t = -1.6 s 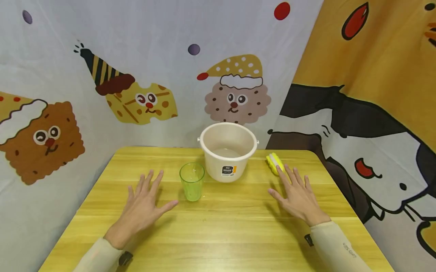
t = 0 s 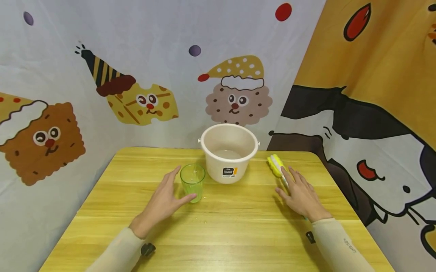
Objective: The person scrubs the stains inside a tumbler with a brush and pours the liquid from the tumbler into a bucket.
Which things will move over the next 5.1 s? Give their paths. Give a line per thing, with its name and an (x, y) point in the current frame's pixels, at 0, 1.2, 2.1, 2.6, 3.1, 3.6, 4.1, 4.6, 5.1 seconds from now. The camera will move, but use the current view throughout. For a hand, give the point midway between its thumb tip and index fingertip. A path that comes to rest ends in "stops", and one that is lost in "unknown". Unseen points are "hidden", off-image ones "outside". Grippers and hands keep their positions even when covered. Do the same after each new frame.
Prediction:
left hand: (187, 181) (195, 180) stops
right hand: (281, 179) (285, 182) (285, 183) (288, 186) stops

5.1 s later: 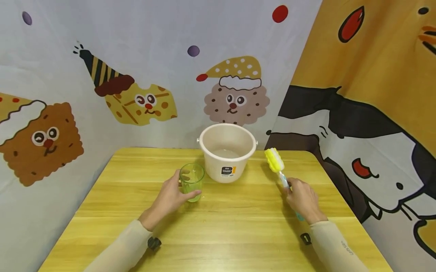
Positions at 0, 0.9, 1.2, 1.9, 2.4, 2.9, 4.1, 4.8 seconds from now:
yellow sponge brush with blue handle: (281, 175) (282, 173) (283, 171) (283, 170) (277, 167) (269, 163) (247, 156) (234, 155)
right hand: (287, 187) (288, 183) (289, 179) (287, 175) (282, 172) (275, 168) (262, 155) (253, 153)

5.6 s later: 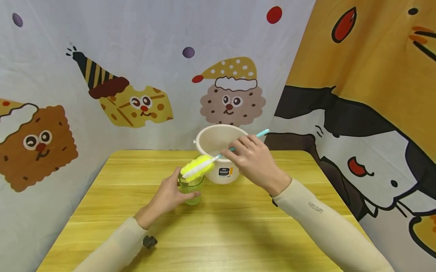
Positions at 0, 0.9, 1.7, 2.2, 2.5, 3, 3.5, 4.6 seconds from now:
yellow sponge brush with blue handle: (218, 156) (200, 165) (193, 179) (195, 177) (193, 180) (194, 180) (194, 178) (193, 172)
right hand: (229, 152) (206, 154) (195, 168) (198, 166) (195, 169) (196, 169) (198, 167) (197, 158)

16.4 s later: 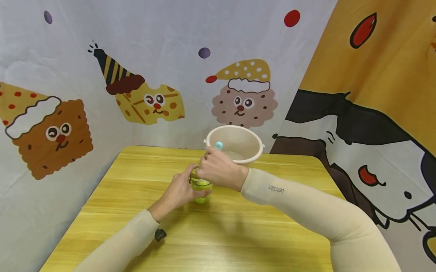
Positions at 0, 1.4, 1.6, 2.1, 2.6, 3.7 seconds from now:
yellow sponge brush with blue handle: (204, 181) (207, 178) (207, 177) (208, 171) stops
right hand: (208, 172) (210, 170) (210, 170) (209, 167) (212, 165) (213, 161)

